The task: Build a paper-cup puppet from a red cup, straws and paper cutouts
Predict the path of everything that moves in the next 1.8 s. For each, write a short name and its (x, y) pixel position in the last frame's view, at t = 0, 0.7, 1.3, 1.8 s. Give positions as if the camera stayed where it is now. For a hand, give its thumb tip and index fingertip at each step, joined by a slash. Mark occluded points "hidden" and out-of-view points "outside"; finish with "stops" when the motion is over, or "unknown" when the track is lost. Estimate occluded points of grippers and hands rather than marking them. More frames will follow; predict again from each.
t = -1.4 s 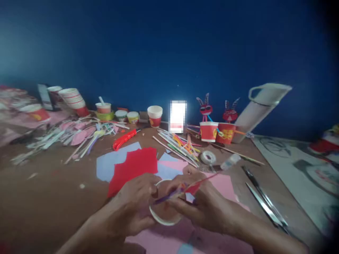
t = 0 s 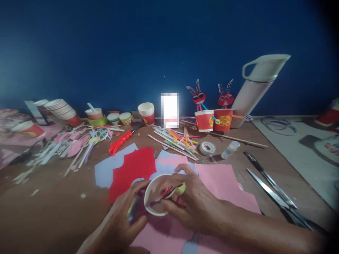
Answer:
yellow paper rabbit head on straws: (174, 191) (174, 190) (171, 192) (165, 189)
left hand: (138, 210)/(145, 185) (143, 212)/(147, 217) (147, 213)/(153, 214) (155, 210)/(156, 174)

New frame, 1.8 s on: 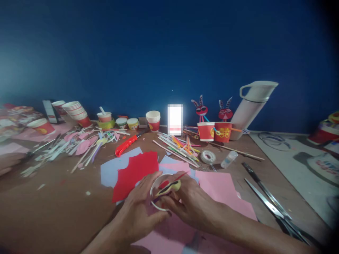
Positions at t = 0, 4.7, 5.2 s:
yellow paper rabbit head on straws: (171, 188) (207, 207) (203, 200)
right hand: (164, 198)/(162, 205) (180, 185)/(178, 185) (178, 185)/(180, 186)

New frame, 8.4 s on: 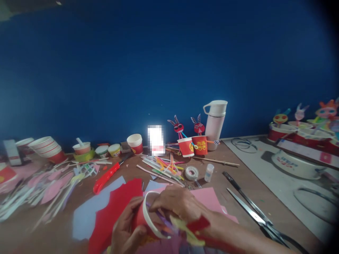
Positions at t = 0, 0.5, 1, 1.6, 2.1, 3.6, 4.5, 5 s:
red paper cup: (148, 217) (149, 223) (157, 222) (156, 223) (154, 224) (163, 215) (160, 212) (161, 218)
yellow paper rabbit head on straws: (184, 230) (188, 247) (213, 253) (197, 251) hidden hidden (189, 234) hidden
left hand: (142, 223)/(142, 202) (146, 232)/(147, 203) (159, 241)/(152, 207) (157, 246)/(150, 214) (154, 249)/(148, 218) (160, 233)/(157, 215) (149, 213)/(155, 211) (152, 212)/(159, 214)
right hand: (160, 215)/(153, 218) (161, 214)/(156, 206) (173, 216)/(168, 224) (165, 221)/(169, 228) (165, 225)/(167, 232) (158, 222)/(157, 227) (160, 214)/(166, 221) (162, 218)/(165, 222)

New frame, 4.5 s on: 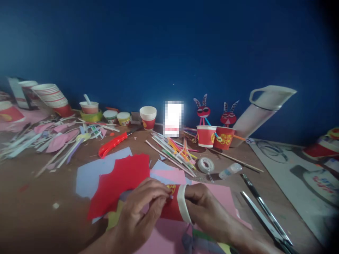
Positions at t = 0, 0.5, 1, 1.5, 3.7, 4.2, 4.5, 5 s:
red paper cup: (175, 203) (175, 208) (174, 212) (178, 219) hidden hidden hidden (172, 227)
yellow paper rabbit head on straws: (217, 245) hidden hidden hidden hidden hidden hidden (231, 246)
left hand: (162, 199)/(171, 201) (163, 197)/(171, 202) (164, 201)/(170, 211) (159, 206)/(168, 221) unknown
right hand: (175, 205)/(183, 216) (177, 209)/(181, 215) (180, 214)/(186, 220) (189, 220)/(184, 225) unknown

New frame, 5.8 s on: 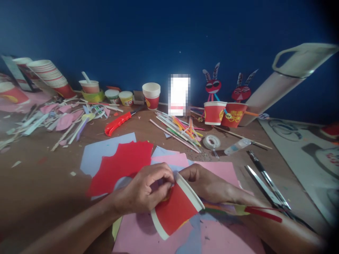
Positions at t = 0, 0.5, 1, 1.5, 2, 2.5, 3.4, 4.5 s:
red paper cup: (176, 206) (178, 206) (178, 204) (169, 173) (182, 181) (184, 181) (177, 177) (180, 187)
yellow paper rabbit head on straws: (233, 210) (236, 205) (237, 192) (205, 132) (210, 133) (228, 138) (182, 208) (216, 243)
left hand: (167, 182)/(173, 187) (169, 180)/(175, 186) (165, 176)/(169, 180) (148, 154)/(150, 155) (149, 162)/(157, 166) (149, 162)/(156, 165) (170, 197)/(169, 153) (184, 197)/(193, 173)
right hand: (174, 191)/(174, 199) (179, 190)/(179, 198) (180, 172)/(182, 182) (189, 181)/(164, 156) (178, 191)/(170, 167) (179, 191)/(170, 164) unknown

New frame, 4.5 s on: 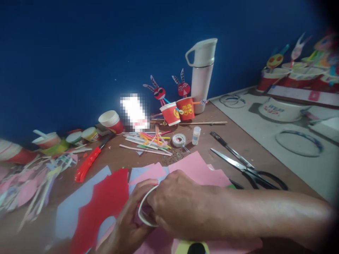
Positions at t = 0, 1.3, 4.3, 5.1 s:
red paper cup: (149, 207) (144, 194) (129, 186) (124, 195)
yellow paper rabbit head on straws: (191, 247) (178, 234) (124, 151) (153, 190)
left hand: (160, 213)/(155, 188) (150, 202)/(149, 174) (113, 177)/(115, 170) (137, 207)/(106, 172)
right hand: (163, 215)/(163, 220) (148, 191)/(148, 193) (131, 200)/(128, 156) unknown

